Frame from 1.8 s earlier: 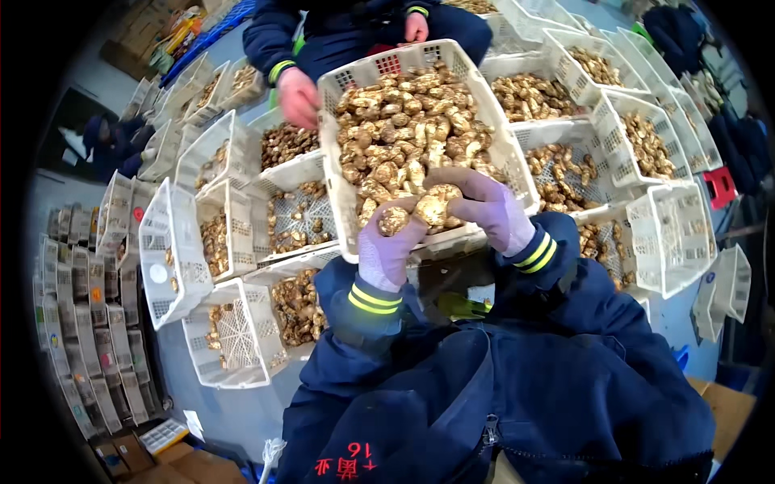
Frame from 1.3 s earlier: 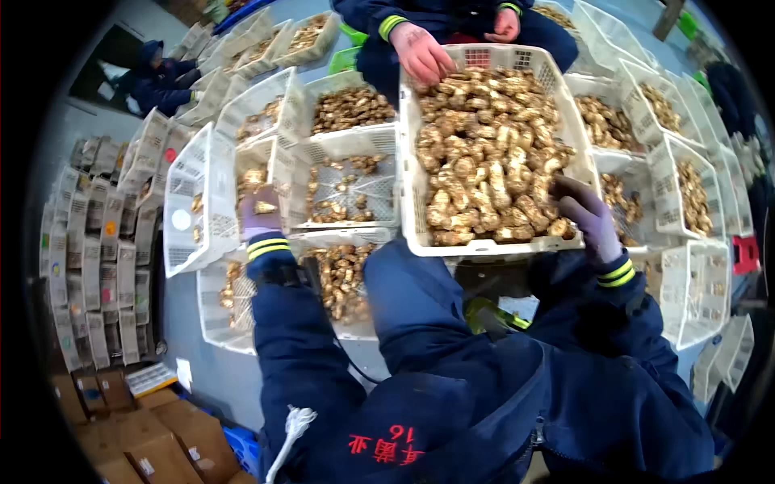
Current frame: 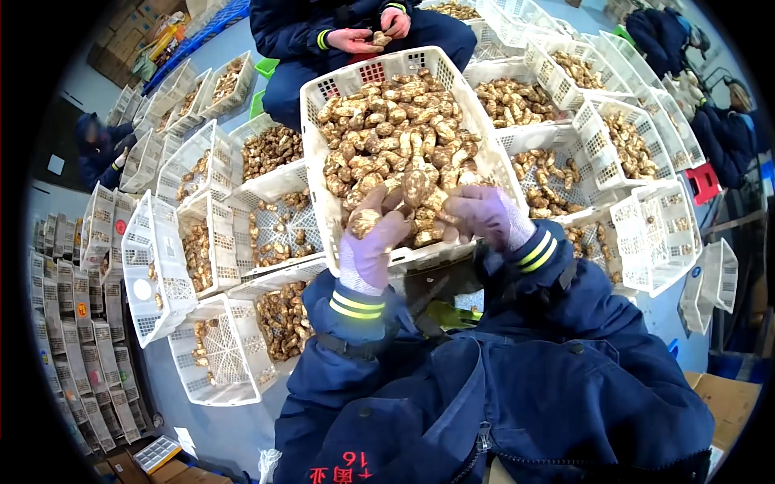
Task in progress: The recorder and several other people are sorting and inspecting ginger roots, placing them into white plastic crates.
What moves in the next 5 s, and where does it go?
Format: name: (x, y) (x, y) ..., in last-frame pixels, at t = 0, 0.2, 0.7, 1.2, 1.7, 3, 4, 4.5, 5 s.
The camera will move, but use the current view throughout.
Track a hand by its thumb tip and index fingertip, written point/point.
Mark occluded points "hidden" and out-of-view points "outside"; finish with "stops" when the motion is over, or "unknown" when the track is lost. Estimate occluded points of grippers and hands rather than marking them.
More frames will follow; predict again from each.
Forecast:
small round-capped mushroom: (363, 223) (392, 215) (395, 221) (408, 222) (416, 243) (411, 239) (360, 197) (372, 186) (383, 176)
brown-capped mushroom with a long tapered stem: (419, 190) (426, 209) (426, 213) (429, 199) (449, 197) (447, 197) (529, 187) (563, 211) hidden
left hand: (397, 216)/(390, 191) (414, 228)/(418, 209) (419, 234)/(424, 220) (431, 222)/(408, 196) (430, 230)/(443, 226) (432, 229)/(438, 222) (395, 197)/(387, 182) (400, 222)/(424, 193) (404, 209)/(420, 195)
right hand: (450, 207)/(441, 206) (456, 207)/(431, 221) (452, 235)/(445, 241) (451, 220)/(447, 203) (464, 219)/(456, 221) (457, 225)/(443, 217) (535, 204)/(525, 195) (566, 221)/(560, 219) (550, 245)/(551, 237)

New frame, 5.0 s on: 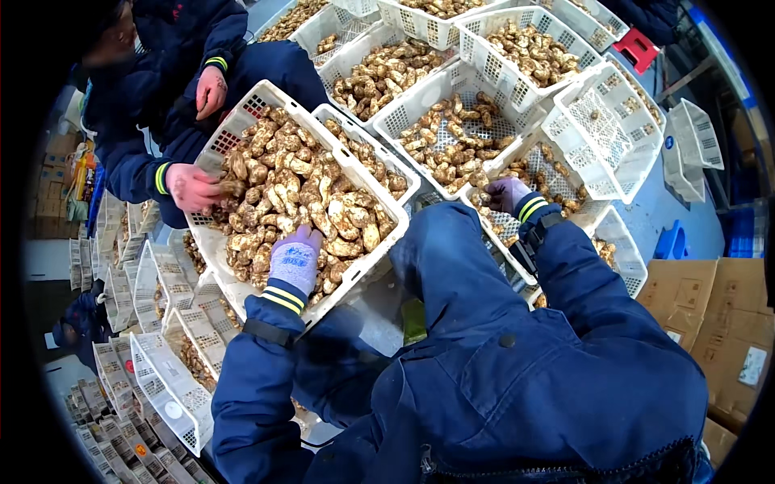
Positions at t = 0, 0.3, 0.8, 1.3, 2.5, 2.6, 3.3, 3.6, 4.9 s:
small round-capped mushroom: (258, 261) (262, 250) (282, 306) (289, 287) (305, 229) (302, 229) (266, 302) (276, 297) (289, 286)
dark-capped mushroom with a thick mottled stem: hidden (289, 242) (313, 267) (323, 266) (334, 231) (329, 234) (307, 269) (314, 288) (317, 275)
left hand: (309, 260)/(316, 238) (286, 249)/(278, 224) (284, 294)/(281, 272) (316, 282)/(296, 248) (321, 237)/(309, 222) (322, 239)/(308, 222) (279, 292)/(283, 272) (304, 298)/(283, 271) (324, 297)/(314, 279)
right hand: (487, 201)/(484, 191) (479, 148)/(472, 128) (334, 279)/(328, 278) (343, 290)/(328, 280) (347, 238)/(330, 211) (343, 244)/(327, 218) (345, 268)/(330, 259) (345, 303)/(338, 305) (330, 292)/(324, 299)

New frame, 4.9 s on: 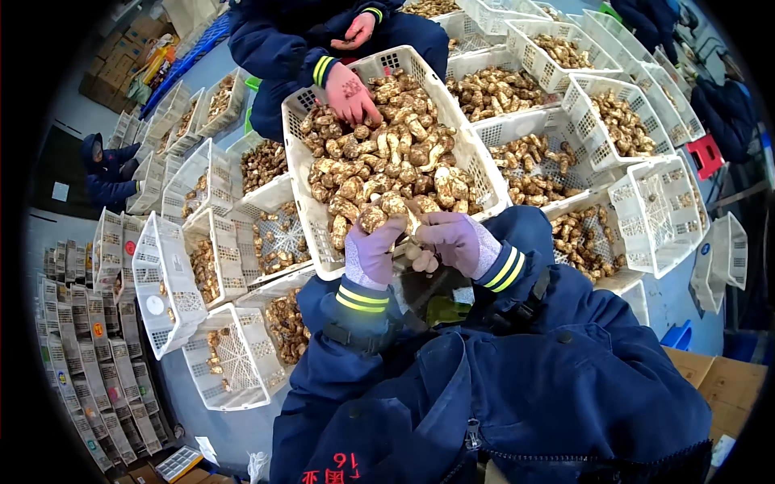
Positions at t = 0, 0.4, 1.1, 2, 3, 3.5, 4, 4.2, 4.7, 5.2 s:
small round-capped mushroom: (372, 219) (369, 220) (383, 224) (376, 221) (366, 230) (383, 239) (381, 244) (385, 246) (390, 236) hidden
dark-capped mushroom with a thick mottled stem: (409, 218) (422, 211) (518, 178) hidden hidden hidden hidden hidden hidden hidden
large mushroom with a thick white stem: hidden hidden hidden (446, 177) (412, 203) (385, 208) (389, 212) (386, 208) (413, 198) hidden
left hand: (399, 244)/(399, 223) (382, 221)/(392, 209) (382, 210)/(393, 196) (372, 223)/(382, 197) (347, 218)/(362, 200) (397, 235)/(406, 216) (396, 230)/(400, 225) (370, 215)/(393, 210) (375, 226)/(382, 208) (243, 237)/(263, 219)
right hand: (424, 233)/(412, 239) (426, 233)/(415, 242) (527, 197)/(518, 182) (461, 180)/(454, 164) (432, 224)/(413, 209) (412, 237)/(405, 201) (415, 232)/(407, 224) (416, 223)/(415, 216) (435, 213)/(438, 195) (434, 220)/(434, 205)

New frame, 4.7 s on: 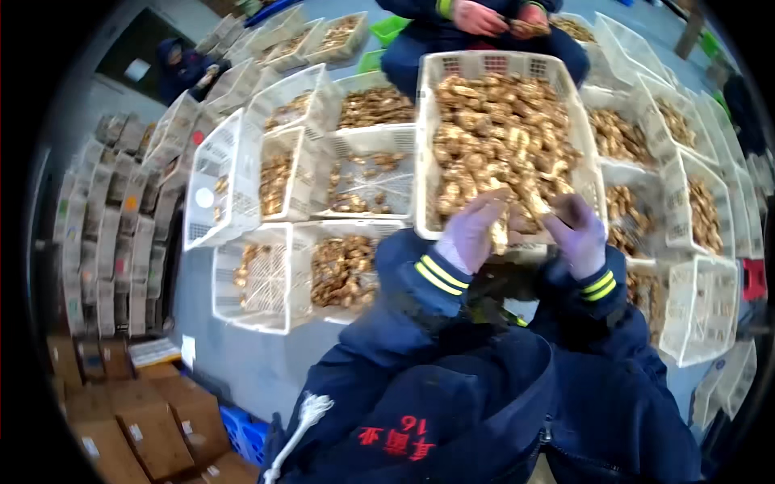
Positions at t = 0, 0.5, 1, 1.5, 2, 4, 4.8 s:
slender pale-stemmed mushroom: hidden hidden (512, 215) (527, 230) (511, 225) hidden hidden
mushroom with a broad brown cap: hidden hidden hidden hidden hidden (534, 160) (527, 209)
left hand: (490, 207)/(498, 194) (346, 164)/(369, 156) (505, 205)/(513, 201) (523, 228)/(536, 237) (507, 212)/(520, 224) (525, 173)/(525, 146) (520, 215)/(525, 192)
right hand: (546, 219)/(552, 204) (540, 225)/(546, 212) (553, 219)/(551, 196) (546, 218)/(525, 190) (569, 195)/(553, 178) (591, 219)/(597, 191) (545, 225)/(528, 244)

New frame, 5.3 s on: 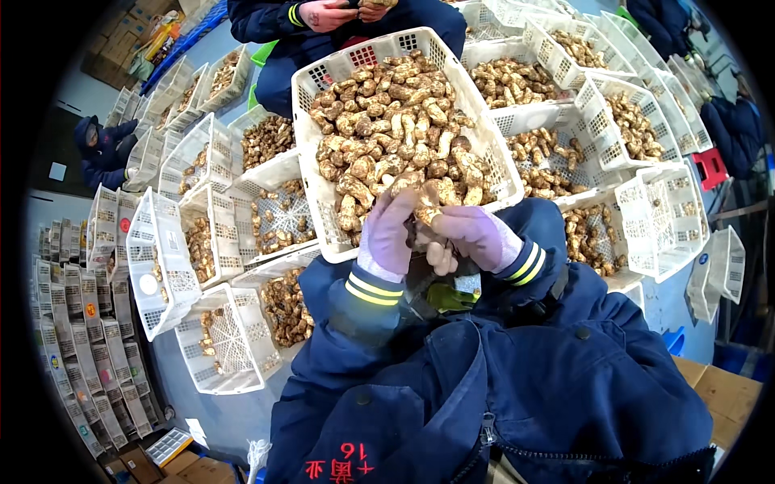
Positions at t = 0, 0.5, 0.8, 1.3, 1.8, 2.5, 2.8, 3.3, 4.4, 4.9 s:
mushroom with a broad brown cap: (424, 206) (413, 194) (436, 193) (549, 156) hidden hidden hidden hidden hidden hidden
chunky mottled mushroom: hidden hidden hidden hidden (470, 167) (452, 197) (441, 179) (460, 191) (438, 198) (441, 208)
left hand: (412, 197)/(417, 183) (427, 207)/(422, 202) (446, 221)/(420, 196) (412, 173)/(403, 150) (457, 171)/(462, 155) (433, 203)/(459, 202) (440, 201)/(433, 191) (434, 215)/(428, 198) (419, 176)/(414, 177) (409, 180)/(434, 176)
right hand: (437, 240)/(428, 245) (449, 208)/(448, 227) (448, 217)/(437, 208) (551, 165)/(545, 157) (561, 151)/(545, 140) (470, 193)/(456, 176) (466, 213)/(457, 200) (476, 190)/(466, 181) (447, 220)/(450, 189) (456, 228)/(453, 234)

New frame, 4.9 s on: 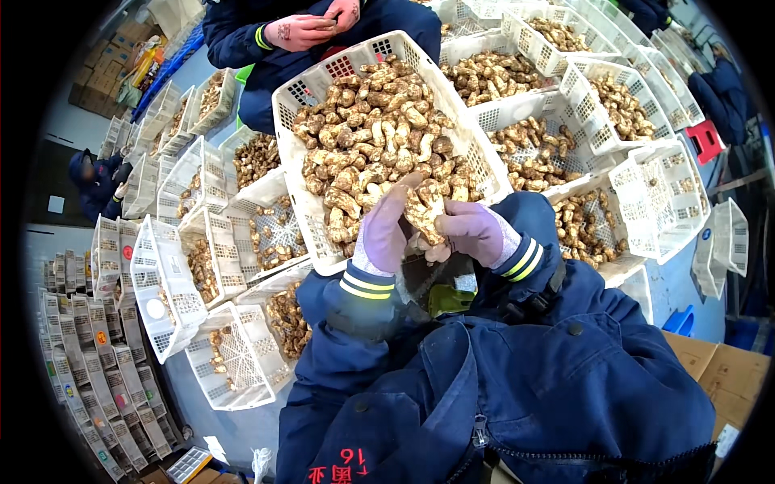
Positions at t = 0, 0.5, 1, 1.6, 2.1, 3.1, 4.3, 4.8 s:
chunky mottled mushroom: (425, 212) (420, 204) (487, 160) (528, 145) (536, 157) hidden hidden hidden
mushroom with a curved white stem: hidden hidden (433, 142) (433, 142) (433, 142) (428, 147) (456, 220) (437, 214)
left hand: (391, 188)/(417, 180) (388, 191)/(410, 176) (379, 183)/(398, 172) (388, 185)/(402, 178) (382, 186)/(402, 181) (422, 165)/(410, 141) (402, 211)/(384, 177) (424, 185)/(424, 174)
right hand: (441, 231)/(440, 237) (436, 231)/(428, 232) (504, 200)/(493, 188) (544, 161)/(532, 168) (543, 163)/(540, 165) (548, 171)/(541, 159) (459, 226)/(446, 217) (446, 239)/(433, 230)

